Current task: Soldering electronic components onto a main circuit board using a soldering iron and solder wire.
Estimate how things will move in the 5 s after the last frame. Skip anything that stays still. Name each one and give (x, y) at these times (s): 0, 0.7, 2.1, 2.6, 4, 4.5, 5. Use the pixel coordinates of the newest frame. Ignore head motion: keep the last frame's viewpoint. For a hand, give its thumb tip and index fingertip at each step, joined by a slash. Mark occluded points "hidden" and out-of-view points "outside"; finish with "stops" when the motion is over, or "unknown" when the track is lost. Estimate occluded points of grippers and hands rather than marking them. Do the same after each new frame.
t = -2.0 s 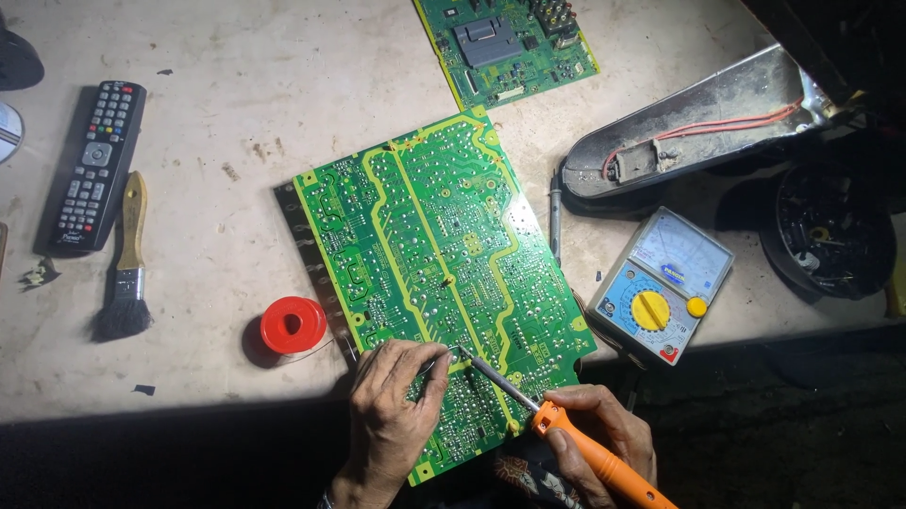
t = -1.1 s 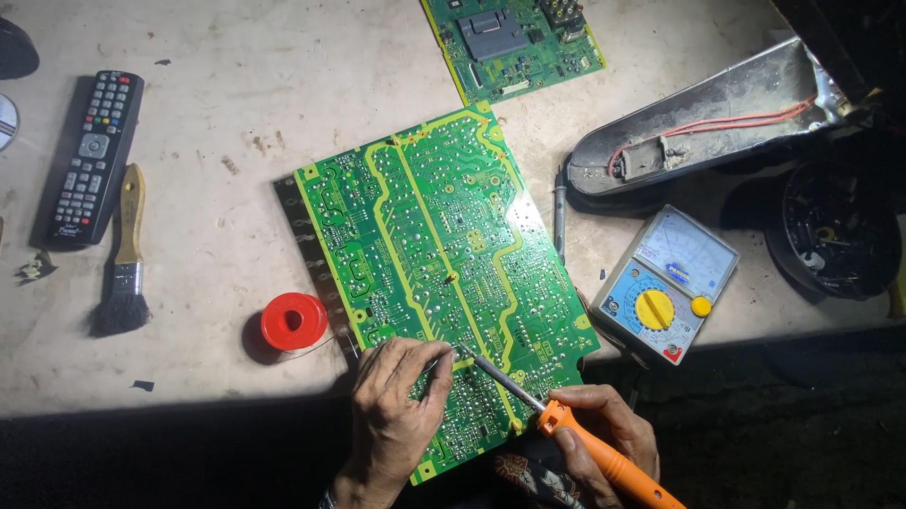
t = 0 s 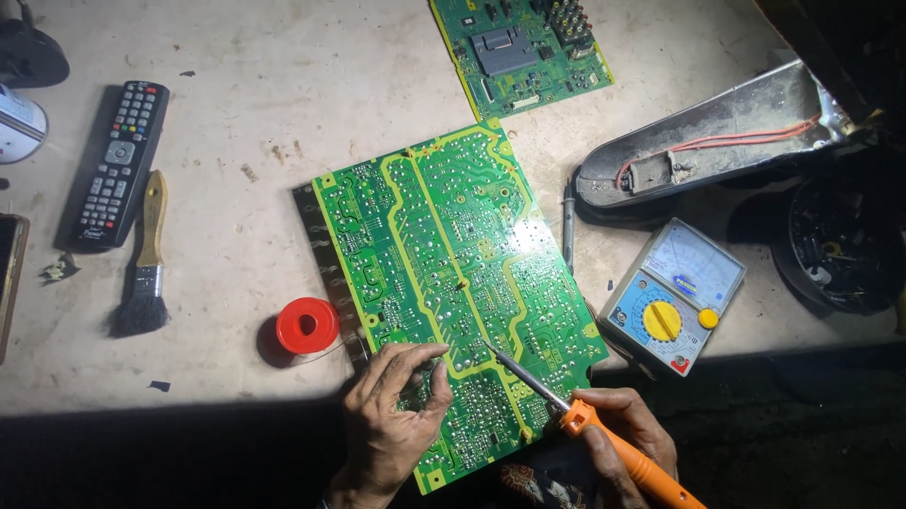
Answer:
orange soldering iron: (587, 423) (568, 383) (536, 387) stops
left hand: (442, 360)/(446, 351) (398, 328)/(390, 317) (443, 310)/(440, 304) (443, 310)/(439, 304) (438, 309)/(436, 307) (440, 310)/(438, 306) (428, 312)/(426, 309)
right hand: (588, 422)/(578, 399) (567, 386)/(561, 358) (526, 389)/(528, 365) stops

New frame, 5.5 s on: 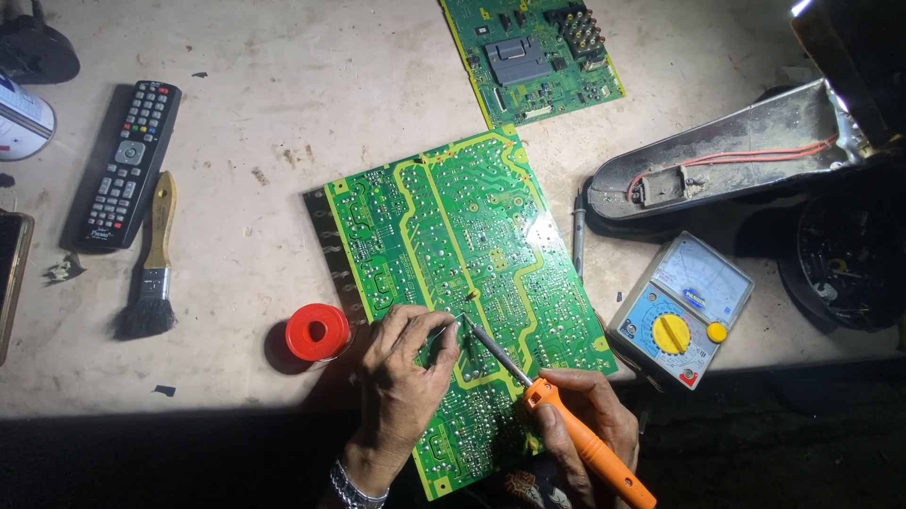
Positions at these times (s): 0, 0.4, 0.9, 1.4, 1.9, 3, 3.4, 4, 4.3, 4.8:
large green circuit board: (471, 307) (471, 307) (471, 307) (471, 307) (472, 309) (474, 309) (474, 314) (465, 345) (464, 349) (459, 351)
orange soldering iron: (548, 399) (546, 399) (548, 399) (565, 404) (606, 399) (610, 378) (619, 368) (572, 463) (630, 390) (609, 334)
red solder spool: (317, 334) (317, 334) (317, 334) (317, 334) (313, 331) (273, 293) stops
thin solder wire strand: hidden hidden hidden (332, 369) hidden (291, 335) (302, 336) (295, 331) (306, 329) (309, 338)
left hand: (452, 325)/(448, 320) (452, 324)/(450, 321) (453, 324)/(450, 320) (432, 325)/(425, 317) (376, 360)/(368, 350) (373, 329)/(373, 324) (379, 325)/(375, 319) (365, 335)/(358, 326) (365, 337)/(357, 329) (362, 344)/(352, 339)
right hand: (541, 403)/(539, 380) (539, 403)/(537, 380) (542, 403)/(541, 382) (562, 402)/(559, 382) (609, 408)/(599, 378) (607, 380)/(605, 356) (623, 379)/(619, 348) (569, 461)/(572, 433) (632, 399)/(630, 367) (618, 336)/(603, 314)

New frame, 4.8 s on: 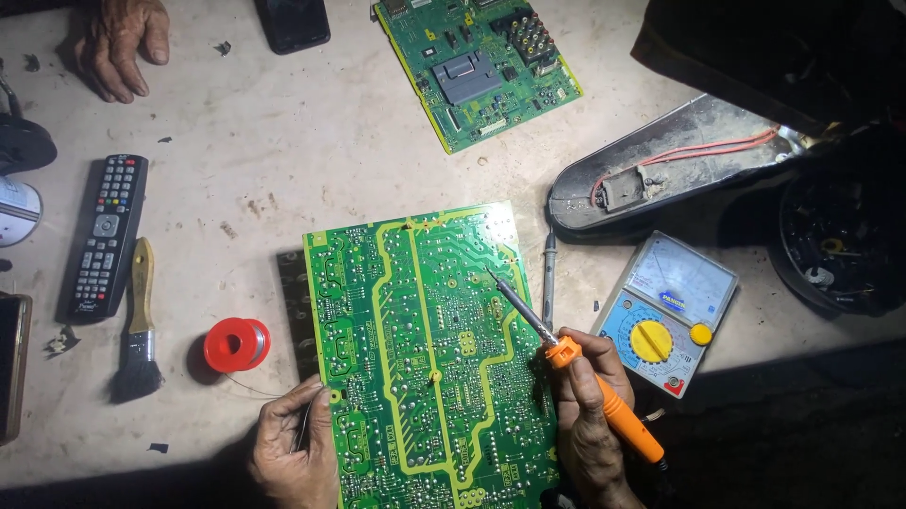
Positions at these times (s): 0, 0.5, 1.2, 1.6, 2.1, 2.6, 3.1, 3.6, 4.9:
large green circuit board: (433, 385) (434, 377) (429, 366) stops
orange soldering iron: (572, 359) (557, 334) (588, 355) (612, 364) (618, 386) (574, 402) (566, 382) (564, 381) (572, 385)
thin solder wire strand: (272, 396) (280, 390) (296, 380) (307, 383) (310, 367) (310, 366) (319, 355) stops
left hand: (327, 394)/(317, 390) (325, 399)/(317, 394) (419, 305)/(412, 295) (438, 323)/(434, 316) (426, 305)/(423, 295) (454, 301)/(455, 296) stops
right hand: (578, 363)/(567, 336) (565, 337)/(551, 313) (592, 360)/(584, 333) (609, 367)/(604, 340) (615, 387)/(610, 363) (574, 395)/(567, 379) (562, 375)/(557, 362) (561, 376)/(555, 363) (571, 380)/(566, 367)

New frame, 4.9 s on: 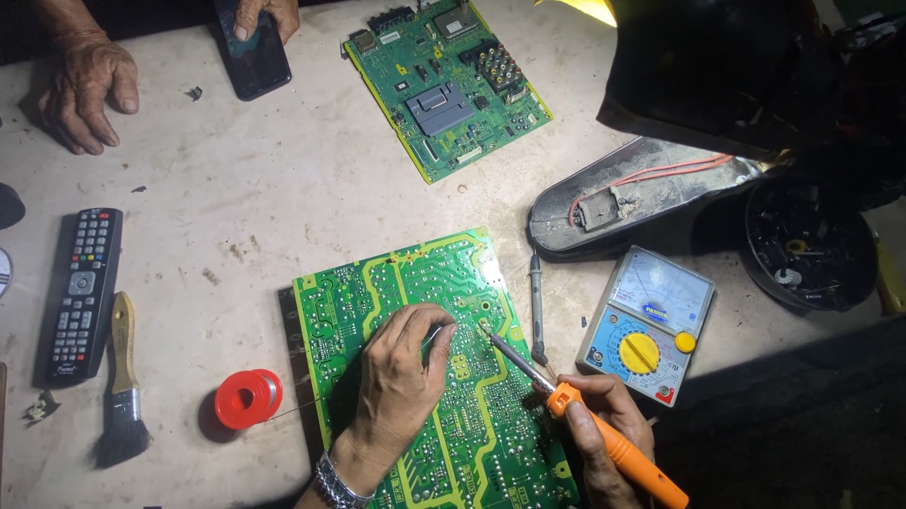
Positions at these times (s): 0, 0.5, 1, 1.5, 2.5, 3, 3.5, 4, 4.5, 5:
orange soldering iron: (572, 406) (568, 407) (564, 410) (562, 409) hidden hidden (494, 363) (589, 376) (583, 393) (572, 391)
left hand: (451, 329)/(449, 324) (461, 326)/(457, 321) (461, 329)/(458, 323) (458, 326)/(454, 321) (437, 305)/(432, 306) unknown

